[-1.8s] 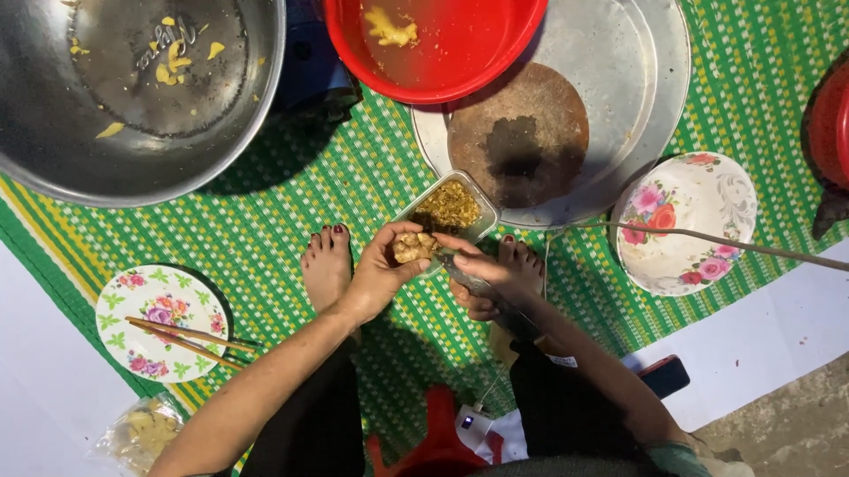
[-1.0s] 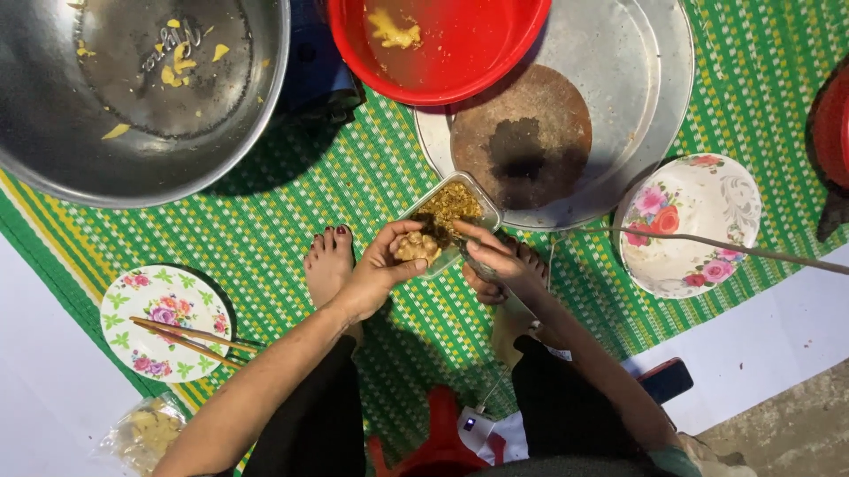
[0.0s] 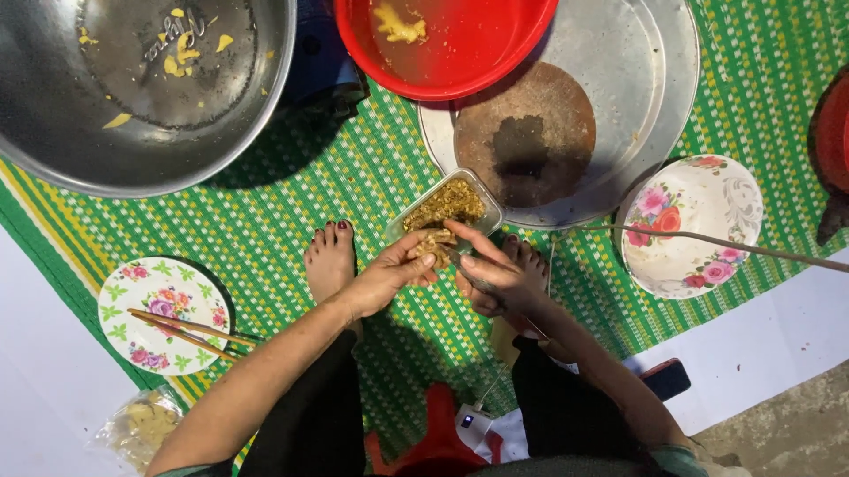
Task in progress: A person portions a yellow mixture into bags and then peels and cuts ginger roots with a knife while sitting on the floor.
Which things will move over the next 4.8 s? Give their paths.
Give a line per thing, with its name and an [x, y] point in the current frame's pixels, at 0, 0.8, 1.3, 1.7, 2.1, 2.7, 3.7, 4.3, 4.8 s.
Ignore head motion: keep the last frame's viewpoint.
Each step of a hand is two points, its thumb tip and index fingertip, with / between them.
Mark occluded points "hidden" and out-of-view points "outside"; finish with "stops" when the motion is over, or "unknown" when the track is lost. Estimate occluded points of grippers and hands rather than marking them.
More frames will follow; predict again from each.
right hand: [468, 259]/[453, 226] [474, 254]/[452, 235] [473, 256]/[449, 236] [478, 250]/[450, 236] [474, 250]/[451, 238] [478, 245]/[454, 232] [466, 262]/[447, 246] stops

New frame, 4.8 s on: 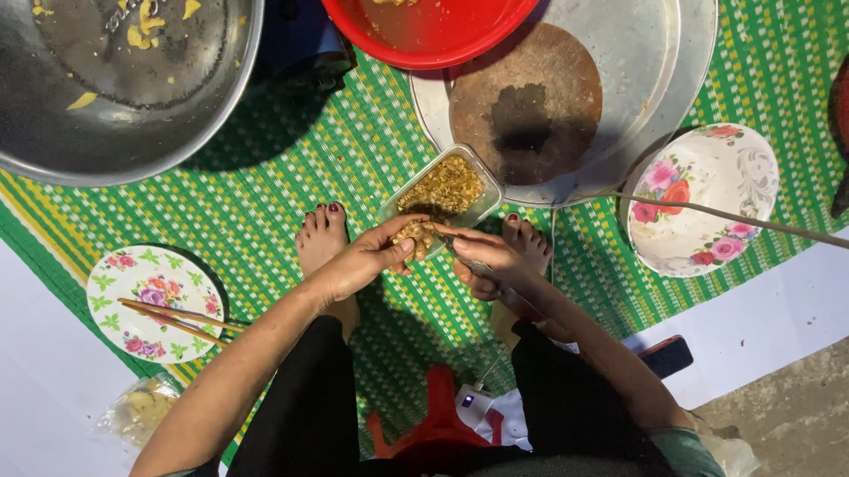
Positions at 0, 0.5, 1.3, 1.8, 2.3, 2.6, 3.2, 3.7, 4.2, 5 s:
kitchen knife: [488, 273] [488, 274] [495, 266] [494, 262] [487, 266] [494, 264] [485, 280] [480, 271] [480, 272] [467, 257]
left hand: [411, 239]/[423, 216] [413, 241]/[424, 216] [423, 254]/[428, 227] [423, 254]/[429, 226] [425, 257]/[429, 227] [426, 252]/[427, 228] [438, 258]/[437, 222] [431, 256]/[427, 224] [434, 259]/[425, 226] [420, 237]/[420, 213]
right hand: [460, 246]/[439, 228] [459, 242]/[442, 226] [460, 238]/[440, 218] [468, 230]/[450, 221] [464, 239]/[450, 238] [472, 234]/[457, 226] [463, 252]/[449, 228] [462, 249]/[444, 230] [456, 247]/[439, 227] [454, 250]/[440, 220]

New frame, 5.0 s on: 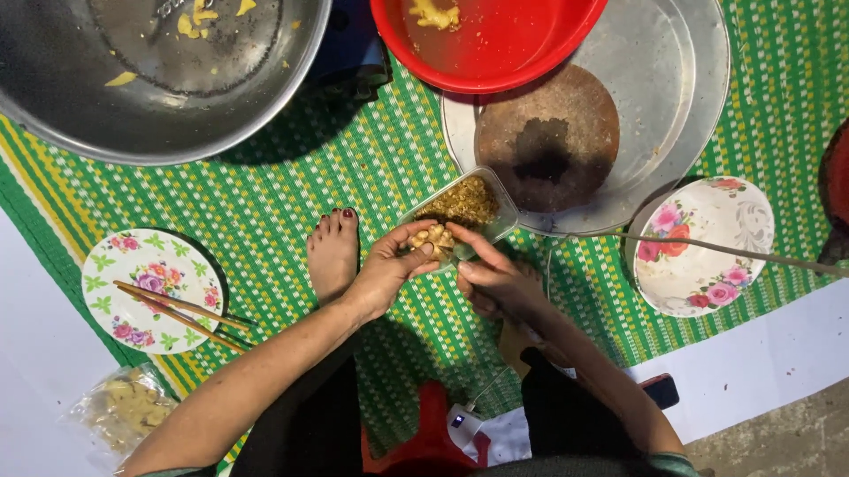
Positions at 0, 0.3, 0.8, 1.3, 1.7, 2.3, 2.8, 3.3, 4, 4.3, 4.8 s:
ginger root piece: [431, 238] [428, 247] [428, 249] [420, 245] [417, 240] [414, 242] [425, 239] [435, 248] stops
kitchen knife: [478, 270] [491, 281] [491, 282] [488, 288] [492, 289] [496, 278] [494, 277] [494, 279] [491, 282] [480, 281] [493, 283]
left hand: [432, 246]/[433, 222] [432, 253]/[433, 229] [431, 257]/[433, 230] [430, 256]/[436, 227] [424, 246]/[426, 219] [422, 250]/[420, 225] [417, 232]/[426, 220] [430, 240]/[435, 228] stops
right hand: [466, 263]/[453, 231] [477, 249]/[455, 239] [476, 250]/[451, 236] [469, 263]/[447, 243] [471, 259]/[448, 245] [477, 244]/[454, 235] [479, 245]/[457, 232] [479, 248]/[455, 231] [477, 254]/[451, 234] [469, 264]/[452, 233] [476, 255]/[452, 234]

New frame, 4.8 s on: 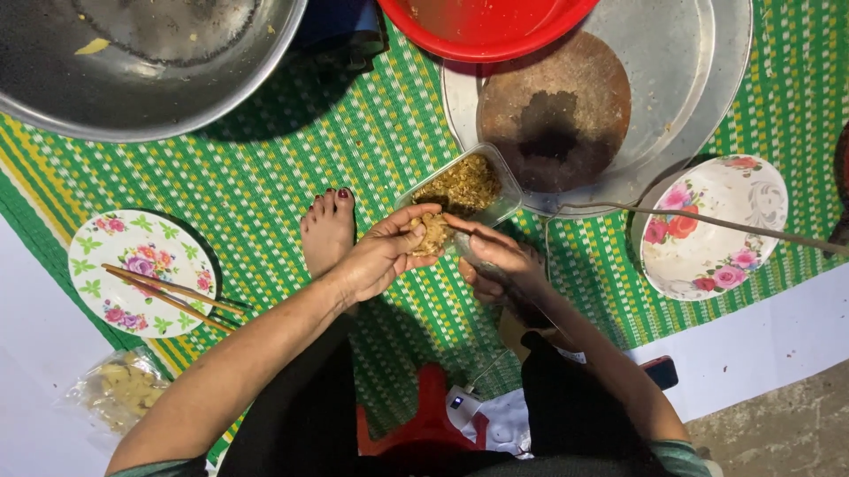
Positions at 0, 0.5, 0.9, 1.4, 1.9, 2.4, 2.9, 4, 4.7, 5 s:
ginger root piece: [428, 233] [424, 235] [425, 239] [419, 237] [417, 228] [420, 220] [421, 227] [419, 228] stops
left hand: [425, 227]/[439, 204] [437, 249]/[440, 208] [437, 260]/[438, 214] [429, 250]/[432, 224] [428, 246]/[429, 212] [425, 223]/[424, 196] [428, 230]/[430, 202] [427, 236]/[435, 206] [430, 229]/[434, 199] [424, 234]/[431, 203]

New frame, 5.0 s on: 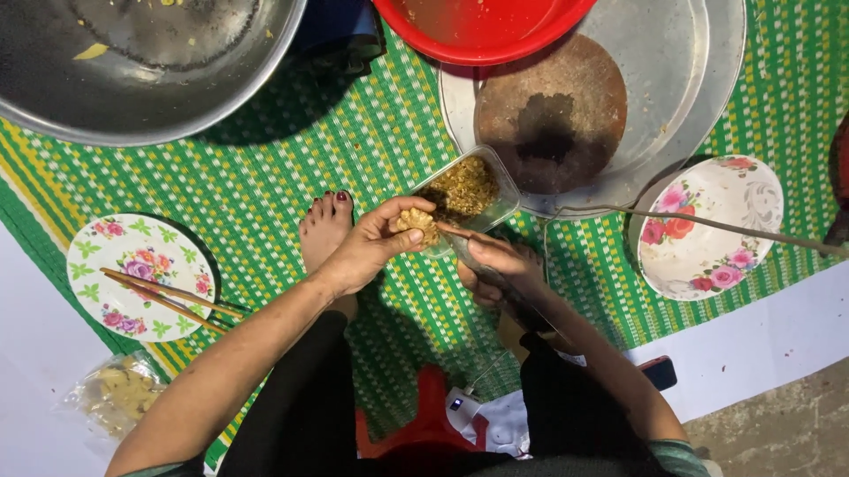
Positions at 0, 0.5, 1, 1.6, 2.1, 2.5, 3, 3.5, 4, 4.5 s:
ginger root piece: [415, 225] [418, 227] [419, 229] [425, 237] [426, 245] [427, 236] [435, 234] [441, 238] [440, 240] [435, 236]
left hand: [425, 235]/[432, 204] [424, 236]/[432, 206] [415, 220]/[426, 203] [418, 218]/[441, 212] [419, 222]/[442, 222] [419, 226]/[425, 208] [438, 245]/[445, 207] [447, 257]/[441, 221] [447, 260]/[438, 228] [445, 254]/[436, 219]
right hand: [475, 246]/[445, 229] [474, 246]/[445, 231] [481, 237]/[463, 212] [484, 243]/[456, 222] [477, 248]/[450, 227] [485, 239]/[466, 218] stops

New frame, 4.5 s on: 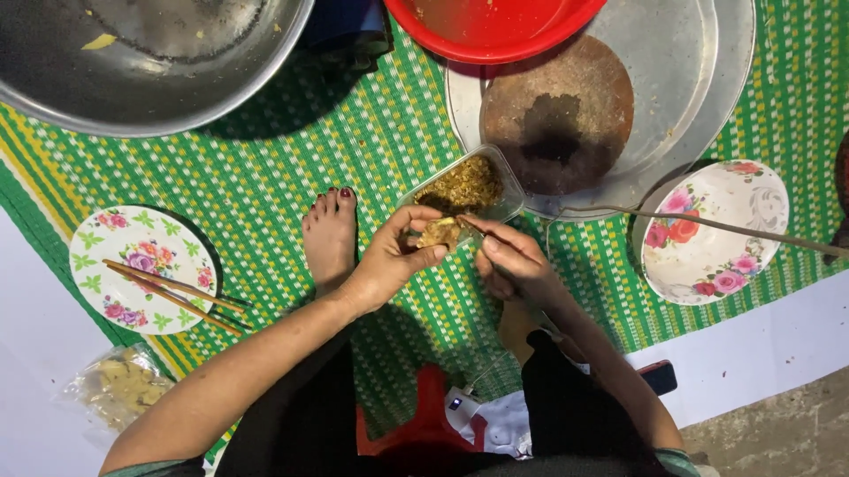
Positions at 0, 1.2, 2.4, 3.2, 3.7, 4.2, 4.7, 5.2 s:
ginger root piece: [438, 235] [436, 234] [437, 230] [439, 231] [442, 236] [421, 207] [435, 225] [435, 227]
kitchen knife: [499, 266] [497, 272] [490, 264] [492, 278] [502, 287] [499, 279] [502, 285] [504, 290]
left hand: [448, 253]/[439, 217] [443, 250]/[435, 219] [439, 240]/[437, 206] [445, 249]/[437, 210] [449, 252]/[444, 215] [422, 217]/[420, 189] [436, 236]/[434, 202] [443, 242]/[438, 211]
right hand: [492, 242]/[468, 218] [482, 244]/[456, 215] [488, 250]/[464, 220] [463, 273]/[456, 229] [453, 267]/[454, 228] [463, 265]/[457, 235] [468, 262]/[456, 227] [462, 264]/[453, 227]

